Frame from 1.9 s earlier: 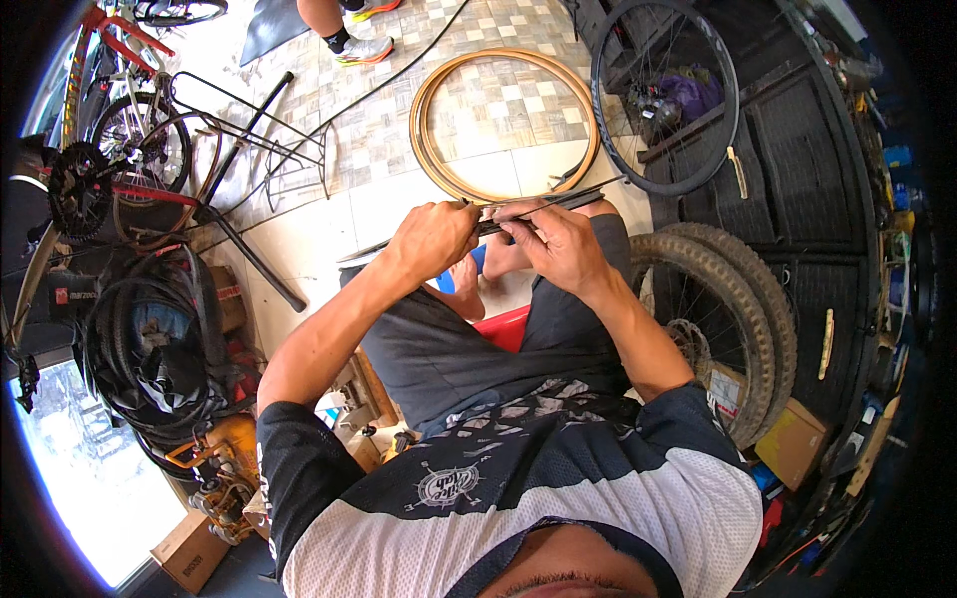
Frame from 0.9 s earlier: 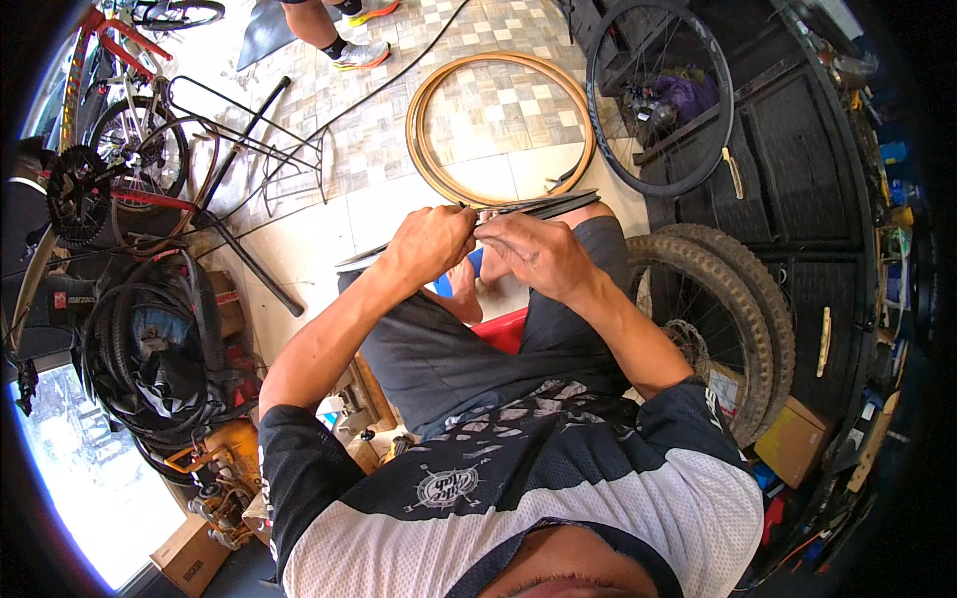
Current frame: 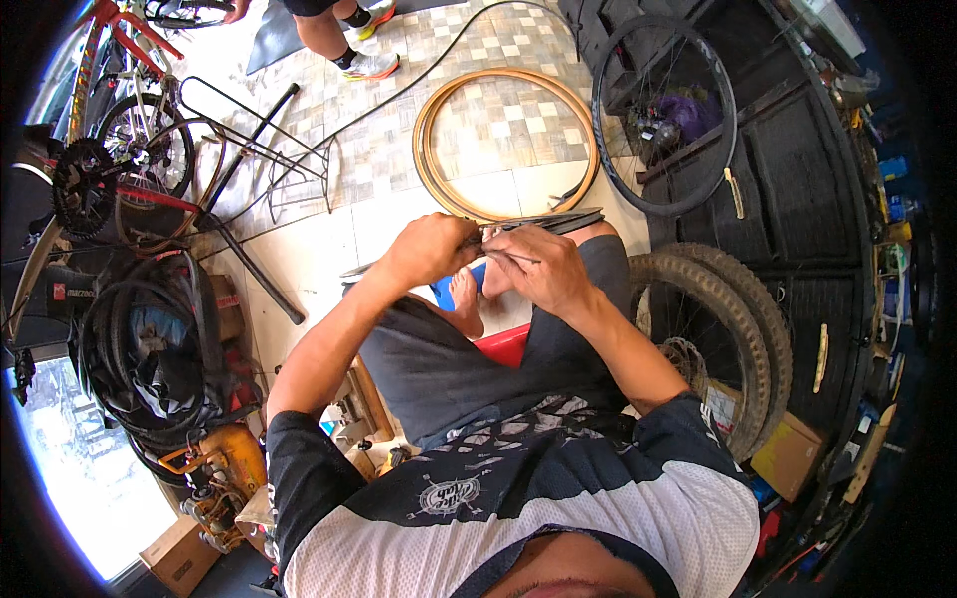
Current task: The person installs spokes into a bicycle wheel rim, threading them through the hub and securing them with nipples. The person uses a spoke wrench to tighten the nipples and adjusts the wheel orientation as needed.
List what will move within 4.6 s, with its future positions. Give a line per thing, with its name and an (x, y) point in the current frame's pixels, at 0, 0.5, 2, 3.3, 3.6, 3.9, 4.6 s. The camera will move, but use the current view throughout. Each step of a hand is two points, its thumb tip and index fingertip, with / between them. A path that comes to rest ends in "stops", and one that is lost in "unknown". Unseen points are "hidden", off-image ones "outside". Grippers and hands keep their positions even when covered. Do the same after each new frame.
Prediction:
thin black spoke: (511, 254) (511, 253) (530, 270) (541, 250) (535, 244) (531, 252) (513, 254)
left hand: (470, 249)/(467, 242) (474, 251)/(488, 241) (481, 247)/(485, 243) (482, 248)/(485, 242) (478, 247)/(487, 239) (476, 243)/(489, 241) (479, 248)/(492, 245)
right hand: (497, 255)/(494, 245) (493, 259)/(493, 244) (530, 281)/(519, 263) (547, 247)/(567, 236) (549, 244)/(554, 228) (541, 249)/(536, 234) (501, 263)/(503, 246)

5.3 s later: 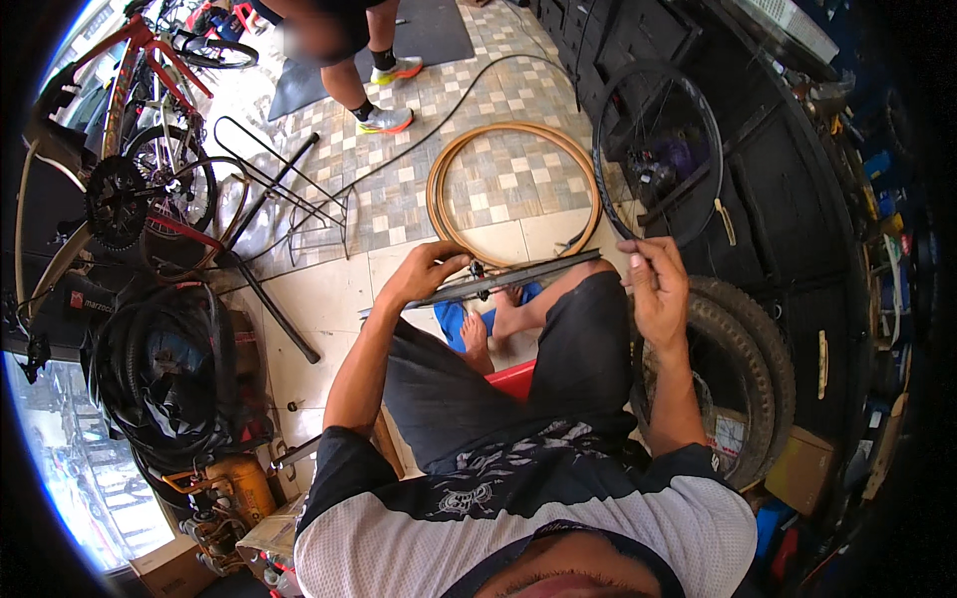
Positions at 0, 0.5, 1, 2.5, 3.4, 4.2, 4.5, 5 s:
black Promax bicycle wheel: (481, 284) (465, 261) (465, 183) (467, 213) (467, 220) stops
thin black spoke: hidden hidden hidden hidden hidden hidden (507, 413) (509, 393)
left hand: (465, 267)/(467, 257) (431, 237)/(414, 223) (394, 131)/(374, 101) (413, 283)/(379, 273) (425, 224)/(428, 250) (423, 232)/(432, 249) (421, 236)/(430, 240) (419, 236)/(438, 238)
right hand: (631, 254)/(622, 241) (620, 240)/(620, 226) (664, 189)/(670, 175) (733, 124)/(710, 115) (596, 365)/(631, 366) (522, 392)/(531, 407) (509, 392)/(504, 396) (499, 374)/(493, 369)

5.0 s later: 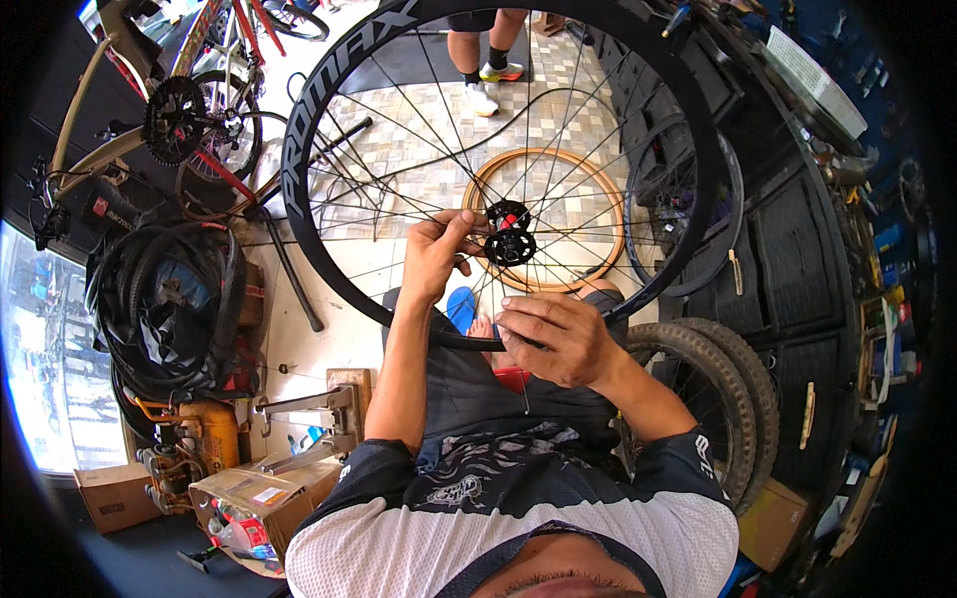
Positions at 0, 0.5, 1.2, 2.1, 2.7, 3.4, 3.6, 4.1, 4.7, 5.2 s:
thin black spoke: (519, 363) (503, 305) (488, 258) (458, 221) (434, 193) (421, 128) (489, 137) (509, 148) (516, 121) (511, 115)
left hand: (468, 212)/(482, 220) (468, 210)/(484, 215) (470, 225)/(485, 228) (458, 230)/(464, 225) (462, 218)/(473, 215) (467, 203)/(478, 204) (472, 212)/(475, 216) (459, 147)/(429, 121) (486, 12)/(489, 27) (490, 24)/(493, 30)
right hand: (513, 345)/(509, 337) (507, 300)/(496, 282) (494, 258)/(501, 249) (760, 191)/(758, 185) (421, 163)/(419, 132) (411, 111)/(415, 85) (482, 106)/(482, 88) (512, 145)/(539, 79) (514, 137)/(517, 87) (514, 133)/(514, 85)

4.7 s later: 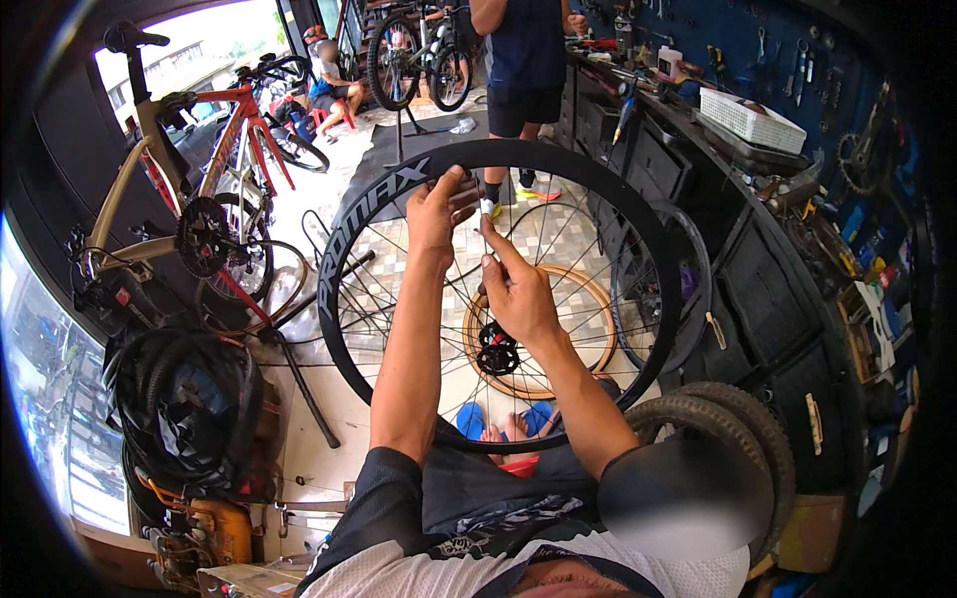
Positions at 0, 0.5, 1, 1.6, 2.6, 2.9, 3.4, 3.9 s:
left hand: (454, 166)/(460, 176) (459, 175)/(462, 177) stops
right hand: (486, 264)/(484, 224) (486, 261)/(482, 222) (488, 262)/(484, 224) (478, 271)/(478, 227) stops

